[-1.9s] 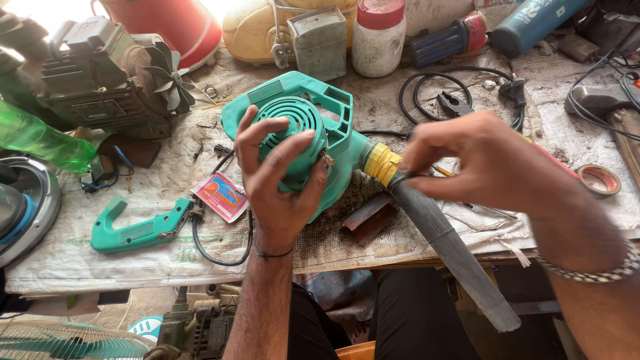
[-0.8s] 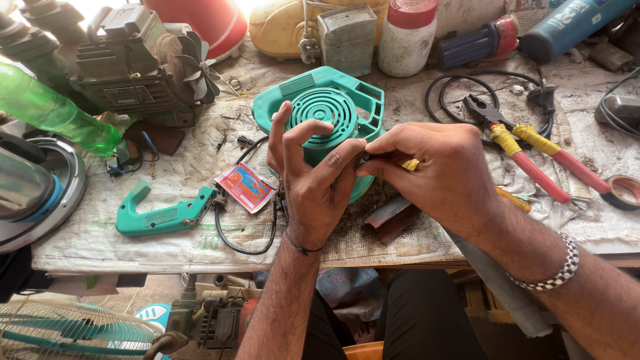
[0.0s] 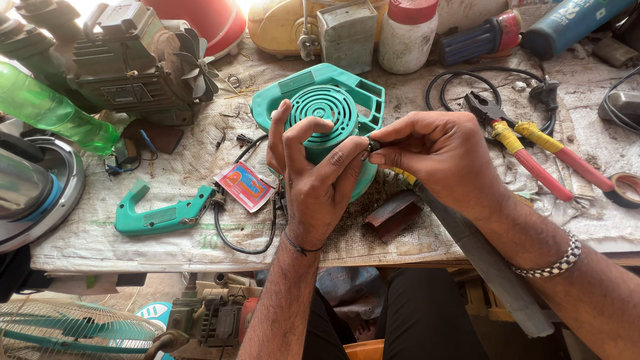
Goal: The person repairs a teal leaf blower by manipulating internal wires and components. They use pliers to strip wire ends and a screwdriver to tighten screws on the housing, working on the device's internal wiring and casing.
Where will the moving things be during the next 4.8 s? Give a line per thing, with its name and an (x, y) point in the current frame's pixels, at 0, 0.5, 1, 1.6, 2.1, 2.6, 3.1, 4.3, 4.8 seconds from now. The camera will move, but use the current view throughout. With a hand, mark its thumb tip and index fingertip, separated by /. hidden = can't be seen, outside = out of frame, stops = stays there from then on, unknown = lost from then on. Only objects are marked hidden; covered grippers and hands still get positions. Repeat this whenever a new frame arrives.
small black brush cap: (374, 146) (370, 151) (364, 142) (362, 152) (363, 154) (352, 151) (352, 149) (353, 144) hidden
left hand: (365, 159)/(363, 145) (363, 156)/(363, 147) (356, 152)/(360, 132) (356, 158)/(356, 151) (356, 158)/(353, 154) (341, 152)/(339, 129) (344, 153)/(343, 133) (353, 152)/(346, 131) (353, 150)/(348, 127)
right hand: (380, 157)/(373, 139) (378, 160)/(376, 142) (371, 150)/(372, 140) (373, 160)/(371, 151) (373, 158)/(362, 147) (361, 152)/(355, 143) (361, 148)/(361, 138) (358, 151)/(362, 139) (356, 145)/(360, 140)

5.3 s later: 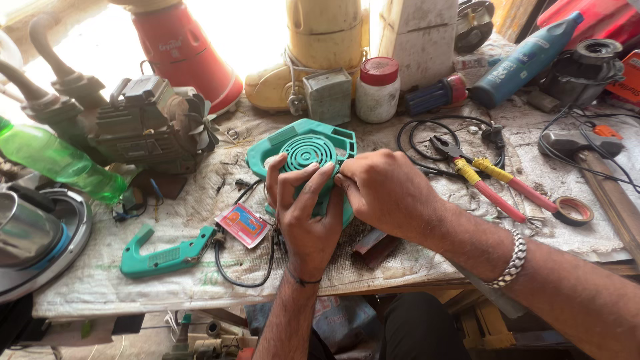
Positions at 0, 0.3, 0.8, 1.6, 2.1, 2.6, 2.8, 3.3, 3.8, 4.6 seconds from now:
amber-handled screwdriver: (465, 215) (465, 215) (465, 215) (465, 215) (465, 215) (441, 169) (400, 185) (379, 185) (369, 184) (366, 183)
left hand: (338, 187)/(332, 168) (337, 186)/(333, 169) (338, 184)/(331, 164) (337, 183)/(334, 160) (343, 179)/(336, 163) (340, 182)/(341, 171) (339, 185)/(340, 173) (339, 184)/(340, 173) (337, 183)/(340, 152) (334, 187)/(339, 172)
right hand: (343, 181)/(353, 185) (340, 176)/(345, 174) (338, 175)/(341, 173) (343, 177)/(350, 175) (445, 180)/(444, 177) (431, 179)/(433, 170) (391, 195)/(392, 176) (377, 202)/(374, 179) (369, 194)/(366, 175) (369, 199)/(363, 179)

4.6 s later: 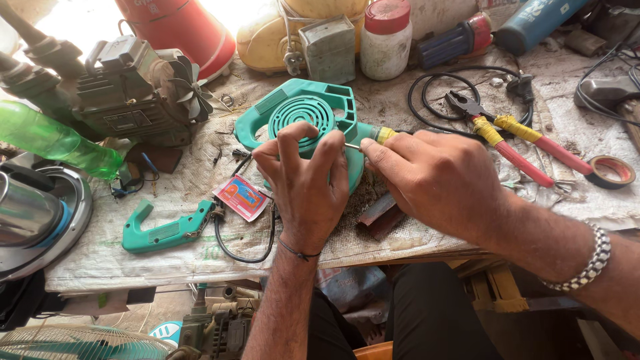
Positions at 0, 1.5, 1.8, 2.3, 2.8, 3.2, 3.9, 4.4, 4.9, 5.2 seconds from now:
amber-handled screwdriver: (368, 150) (380, 143) (377, 143) (374, 143) (367, 145) (369, 146) (378, 141) (372, 141) (375, 138) (369, 137)
left hand: (337, 155)/(342, 138) (342, 145)/(339, 132) (339, 153)/(340, 135) (336, 150)/(339, 135) (335, 150)/(340, 132) (340, 149)/(343, 133) (337, 149)/(342, 132) (341, 150)/(351, 126) stops
right hand: (375, 166)/(368, 145) (380, 158)/(371, 141) (381, 160)/(369, 143) (375, 162)/(368, 143) (371, 167)/(368, 146) (372, 168)/(371, 144) (377, 151)/(372, 137) (392, 151)/(374, 136) (376, 151)/(369, 136) (385, 146)/(369, 132)

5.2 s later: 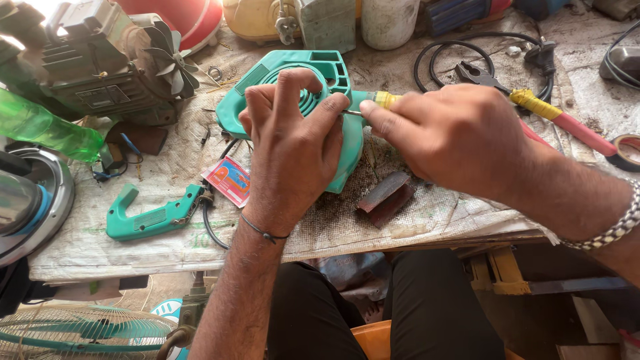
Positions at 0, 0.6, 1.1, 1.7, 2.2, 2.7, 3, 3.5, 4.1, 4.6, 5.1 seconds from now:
amber-handled screwdriver: (370, 116) (383, 122) (380, 119) (388, 124) (373, 124) (391, 130) (375, 125) (379, 120) (382, 124) (391, 131) (375, 121)
left hand: (341, 125)/(345, 104) (346, 117)/(348, 102) (344, 121)/(344, 88) (343, 118)/(346, 90) (349, 115)/(348, 91) (346, 130)/(349, 102) (350, 121)/(349, 109) (352, 116)/(353, 102) (348, 117)/(349, 104) (348, 120)/(348, 102) (341, 117)/(342, 109)
right hand: (387, 125)/(369, 109) (385, 136)/(379, 116) (379, 134)/(373, 114) (383, 131)/(379, 116) (389, 127)/(373, 114) (377, 145)/(373, 123) (379, 144)/(374, 120) (380, 133)/(374, 109) (382, 136)/(383, 117) (379, 138)/(374, 121) (382, 131)/(370, 110)

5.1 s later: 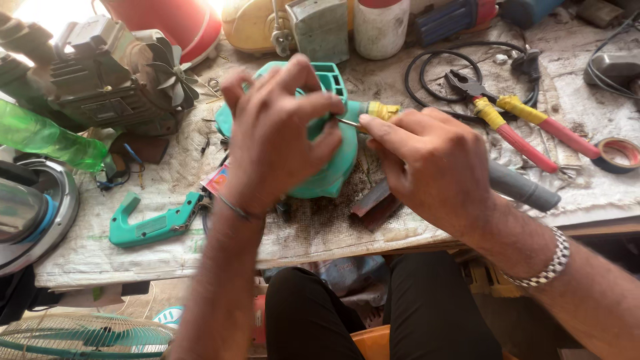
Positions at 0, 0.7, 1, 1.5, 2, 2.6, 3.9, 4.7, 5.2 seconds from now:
amber-handled screwdriver: (368, 128) (352, 135) (362, 133) (366, 138) (365, 140) (369, 134) (384, 135) (370, 130) (366, 131)
left hand: (335, 125)/(336, 117) (325, 138)/(319, 125) (331, 140)/(327, 128) (334, 140)/(331, 127) (338, 144)/(333, 131) (339, 137)/(336, 125) (341, 134)/(334, 122) (336, 131)/(342, 98) (339, 133)/(335, 122)
right hand: (375, 138)/(363, 118) (375, 149)/(357, 127) (370, 146)/(370, 134) (374, 149)/(369, 132) (381, 152)/(370, 132) (370, 136)/(368, 142) (375, 153)/(373, 132) (374, 140)/(366, 126) (373, 144)/(371, 127)

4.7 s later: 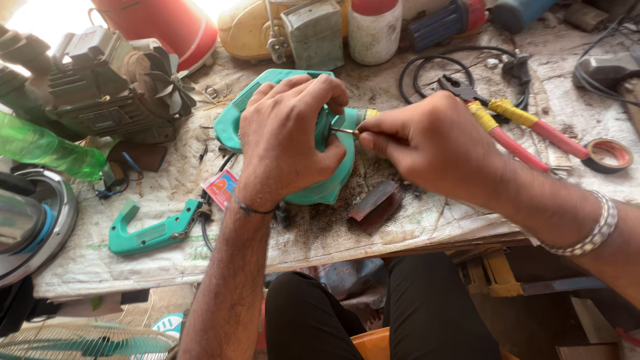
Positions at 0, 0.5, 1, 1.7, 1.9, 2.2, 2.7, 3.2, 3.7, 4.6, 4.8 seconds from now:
amber-handled screwdriver: (366, 134) (363, 136) (367, 135) (359, 134) (361, 133) (379, 131) (478, 139) (541, 179) (375, 141) (367, 137) (375, 139)
left hand: (333, 136)/(338, 104) (336, 138)/(332, 127) (335, 140)/(331, 122) (335, 139)/(330, 126) (335, 136)/(331, 123) (338, 140)/(330, 122) (342, 125)/(334, 118) (336, 131)/(329, 98) (337, 128)/(327, 101) stops
right hand: (370, 144)/(363, 131) (370, 149)/(368, 132) (366, 143)/(362, 132) (371, 149)/(360, 133) (372, 142)/(360, 127) (361, 142)/(350, 124) (449, 161)/(470, 146) (486, 197)/(522, 157) (375, 155)/(369, 130) (369, 144)/(359, 128) (366, 150)/(362, 130)

